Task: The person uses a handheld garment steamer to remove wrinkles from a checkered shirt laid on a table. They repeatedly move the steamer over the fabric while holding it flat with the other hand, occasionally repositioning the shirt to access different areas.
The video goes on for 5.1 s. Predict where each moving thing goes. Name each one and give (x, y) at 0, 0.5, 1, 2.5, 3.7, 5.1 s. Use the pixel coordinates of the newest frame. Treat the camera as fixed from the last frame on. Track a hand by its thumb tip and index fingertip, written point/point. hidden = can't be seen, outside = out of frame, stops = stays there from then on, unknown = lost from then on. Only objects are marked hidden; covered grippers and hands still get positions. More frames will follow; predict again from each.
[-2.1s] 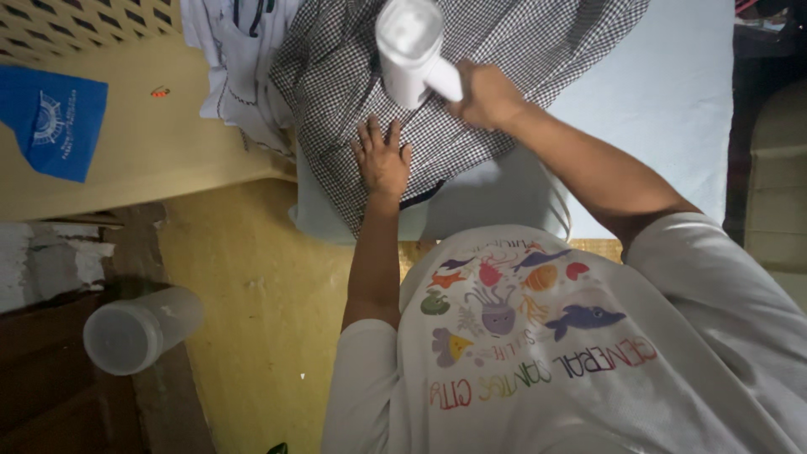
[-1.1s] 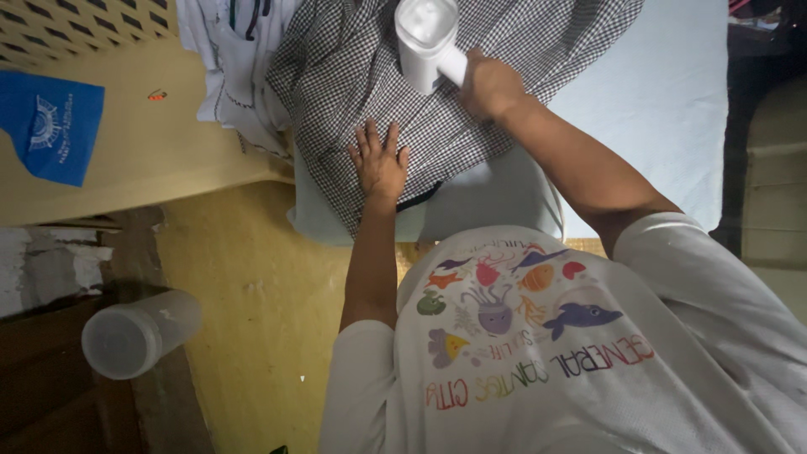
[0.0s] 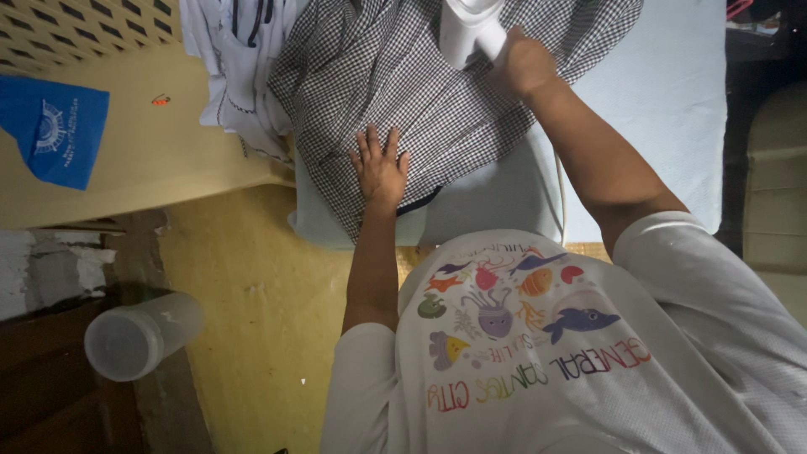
white handheld garment steamer: (472, 25) (489, 18) (504, 15) (532, 8) (542, 1) (544, 1)
right hand: (498, 72)/(516, 42) (516, 54)/(534, 30) (526, 54)/(550, 23) (553, 40)/(582, 1) (557, 37)/(588, 6) (563, 31)/outside

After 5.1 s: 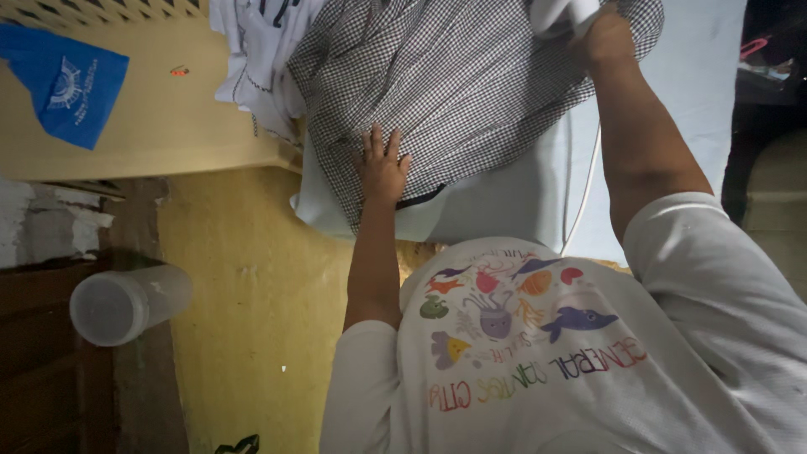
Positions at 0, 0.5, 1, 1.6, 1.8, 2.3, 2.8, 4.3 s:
white handheld garment steamer: (561, 13) (562, 15) (538, 23) (466, 50) (439, 63) (413, 80) (422, 66) (440, 59)
black and white checkered shirt: (441, 91) (441, 91) (441, 91) (442, 98) (445, 109) (455, 86) (459, 77) (440, 95)
left hand: (409, 158)/(396, 131) (409, 156)/(396, 128) (410, 157)/(393, 128) (352, 143)/(321, 143) (352, 145)/(314, 146) (396, 151)/(390, 131) (395, 153)/(394, 130) (407, 162)/(410, 123)
right hand: (577, 44)/(609, 14) (575, 36)/(605, 16) (554, 50)/(575, 38) (489, 99)/(504, 72) (468, 115)/(477, 89) (447, 133)/(453, 103) (452, 123)/(467, 94) (461, 112)/(475, 85)

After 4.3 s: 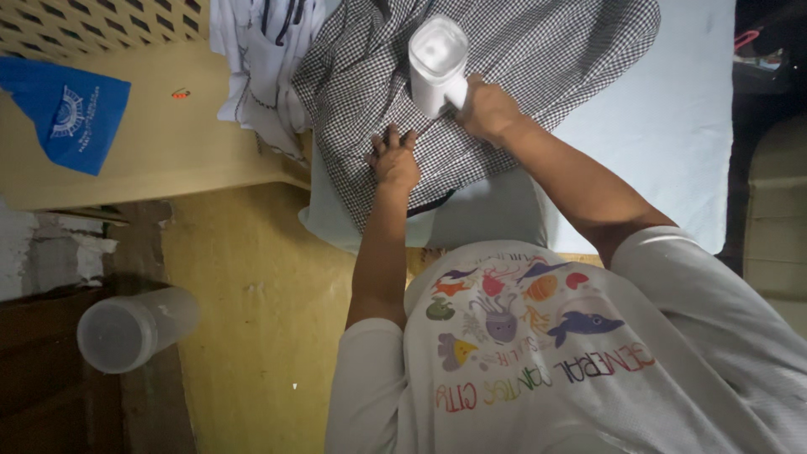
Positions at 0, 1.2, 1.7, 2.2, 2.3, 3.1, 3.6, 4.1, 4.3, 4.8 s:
white handheld garment steamer: (439, 67) (489, 40) (504, 31) (513, 29) (514, 30) (523, 26) (528, 25) (533, 25) (537, 26) (548, 25)
right hand: (461, 117)/(473, 90) (503, 85)/(523, 60) (514, 74)/(536, 50) (525, 67)/(546, 45) (526, 67)/(547, 43) (532, 63)/(554, 40) (536, 61)/(562, 36) (542, 59)/(566, 35) (544, 57)/(570, 31) (557, 52)/(588, 27)

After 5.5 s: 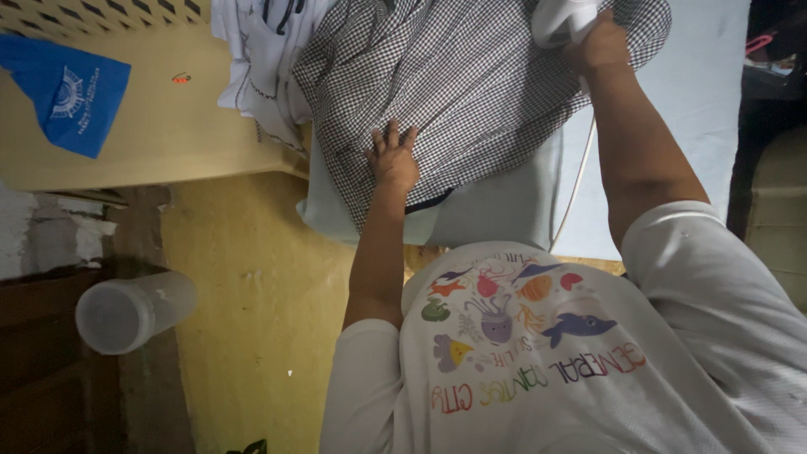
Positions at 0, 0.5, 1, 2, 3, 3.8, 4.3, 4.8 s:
white handheld garment steamer: (565, 18) (566, 19) (544, 23) (460, 123) (479, 107) (504, 94) (515, 87) (526, 81)
left hand: (405, 162)/(412, 128) (407, 163)/(412, 128) (407, 160)/(411, 125) (428, 173)/(417, 150) (432, 172)/(416, 142) stops
right hand: (572, 48)/(603, 22) (571, 48)/(603, 27) (553, 60)/(577, 38) (486, 171)/(492, 134) (499, 160)/(512, 128) (521, 148)/(537, 120) (531, 145)/(546, 117) (540, 139)/(557, 111)

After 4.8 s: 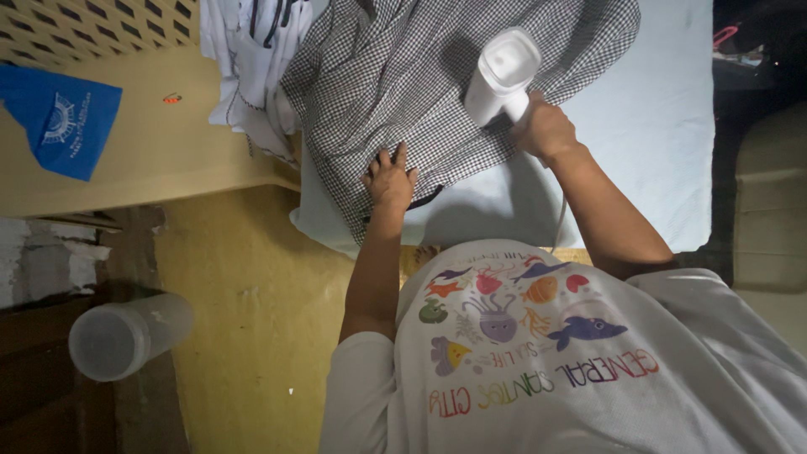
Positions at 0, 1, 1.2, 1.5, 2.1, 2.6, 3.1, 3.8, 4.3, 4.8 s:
white handheld garment steamer: (503, 78) (522, 69) (524, 67) (529, 62) (545, 57) (552, 55) (557, 52) (565, 47) stops
right hand: (520, 133)/(534, 107) (535, 123)/(552, 99) (537, 120)/(553, 97) (539, 119)/(555, 95) (549, 113)/(568, 89) (554, 110)/(576, 88) (558, 105)/(581, 84) (565, 97)/(589, 79) (569, 96)/(594, 75) (570, 93)/(594, 73)

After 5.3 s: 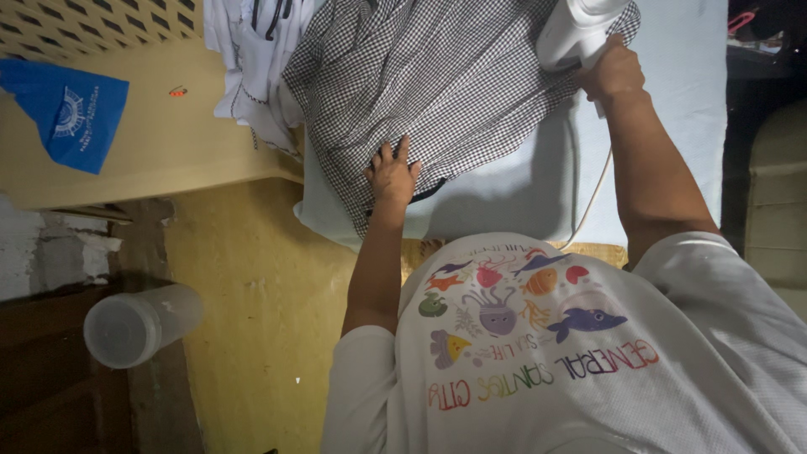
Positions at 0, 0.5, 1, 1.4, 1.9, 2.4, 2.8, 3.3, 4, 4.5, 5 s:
white handheld garment steamer: (581, 28) (580, 24) (498, 13) (428, 32) (422, 56) (426, 54) (436, 48) (459, 36) (475, 27) (481, 25) (487, 22)
left hand: (420, 164)/(404, 138) (416, 159)/(411, 140) (424, 128)/(412, 100) (420, 124)/(401, 91) (422, 134)/(406, 105) (424, 144)/(408, 111) (424, 147)/(407, 113) (424, 149)/(407, 116) (425, 150)/(407, 115) (425, 151)/(408, 116) (423, 152)/(420, 108)
right hand: (582, 76)/(609, 54) (578, 69)/(604, 51) (515, 66)/(533, 30) (453, 90)/(466, 53) (445, 106)/(460, 75) (451, 103)/(464, 77) (462, 94)/(474, 72) (478, 83)/(491, 61) (493, 75)/(509, 49) (498, 71)/(513, 47) (504, 65)/(520, 44)

